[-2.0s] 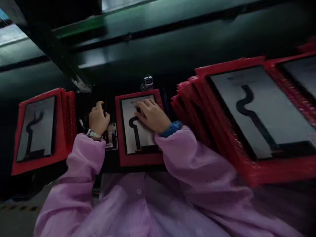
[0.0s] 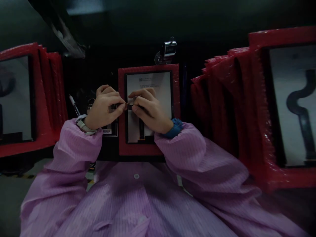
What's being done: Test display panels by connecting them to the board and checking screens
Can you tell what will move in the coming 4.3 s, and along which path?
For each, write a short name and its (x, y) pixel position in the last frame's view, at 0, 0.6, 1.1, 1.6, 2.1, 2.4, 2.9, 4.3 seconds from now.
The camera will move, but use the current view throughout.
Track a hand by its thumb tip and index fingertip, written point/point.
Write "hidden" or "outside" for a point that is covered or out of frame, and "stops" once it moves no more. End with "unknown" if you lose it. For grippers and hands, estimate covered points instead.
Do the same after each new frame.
display panel with black ribbon cable: (149, 108) (149, 108) (149, 108) (149, 108) (149, 108) (149, 108) (145, 108) (102, 105)
orange flex connector cable: (120, 104) (120, 105) (122, 103) (107, 102) (107, 102) (107, 102) (107, 102) hidden
left hand: (125, 105)/(124, 110) (126, 108)/(124, 112) (130, 105)/(127, 109) (102, 94)/(108, 93) (110, 133)/(113, 122) (109, 131)/(112, 120) (107, 129)/(111, 117) (91, 94)/(91, 71)
right hand: (132, 106)/(134, 112) (132, 107)/(134, 113) (131, 107)/(133, 112) (134, 104)/(128, 104) (134, 99)/(130, 93) (139, 100)/(135, 93) (164, 124)/(165, 114) (119, 131)/(119, 108)

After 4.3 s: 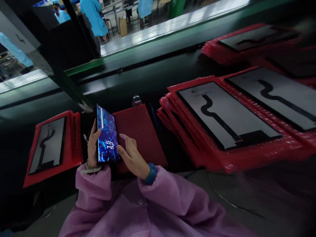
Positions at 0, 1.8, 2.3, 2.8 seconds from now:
display panel with black ribbon cable: (107, 135) hidden hidden (115, 134)
right hand: (116, 147)/(117, 136) (132, 126)/(129, 107) (107, 98)/(93, 101) (114, 133)/(101, 100)

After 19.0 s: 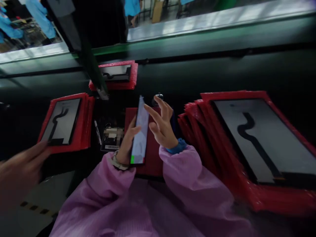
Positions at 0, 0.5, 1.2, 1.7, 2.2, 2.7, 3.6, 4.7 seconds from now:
display panel with black ribbon cable: (140, 132) (140, 143) (146, 148) (147, 145) (147, 144) (147, 145) (147, 145) (154, 145)
right hand: (150, 126)/(143, 105) (156, 133)/(141, 116) (157, 141)/(144, 121) (156, 133)/(144, 118) (157, 131)/(144, 118) (157, 132)/(145, 118) (156, 131)/(145, 118) (168, 124)/(151, 118)

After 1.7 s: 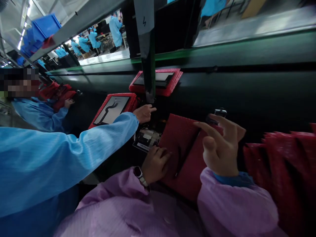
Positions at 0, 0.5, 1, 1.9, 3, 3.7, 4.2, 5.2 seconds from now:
display panel with black ribbon cable: (187, 151) (187, 150) (187, 151) (188, 151) (196, 152) stops
left hand: (169, 162)/(172, 153) (169, 161)/(172, 153) (170, 162)/(172, 153) (169, 162)/(172, 154) (166, 159)/(174, 153) (153, 150)/(157, 144) (157, 151)/(161, 144) (157, 151)/(159, 144)
right hand: (204, 141)/(192, 124) (206, 140)/(193, 124) (206, 141)/(194, 124) (205, 140)/(193, 124) (227, 136)/(203, 125) (223, 135)/(203, 122) stops

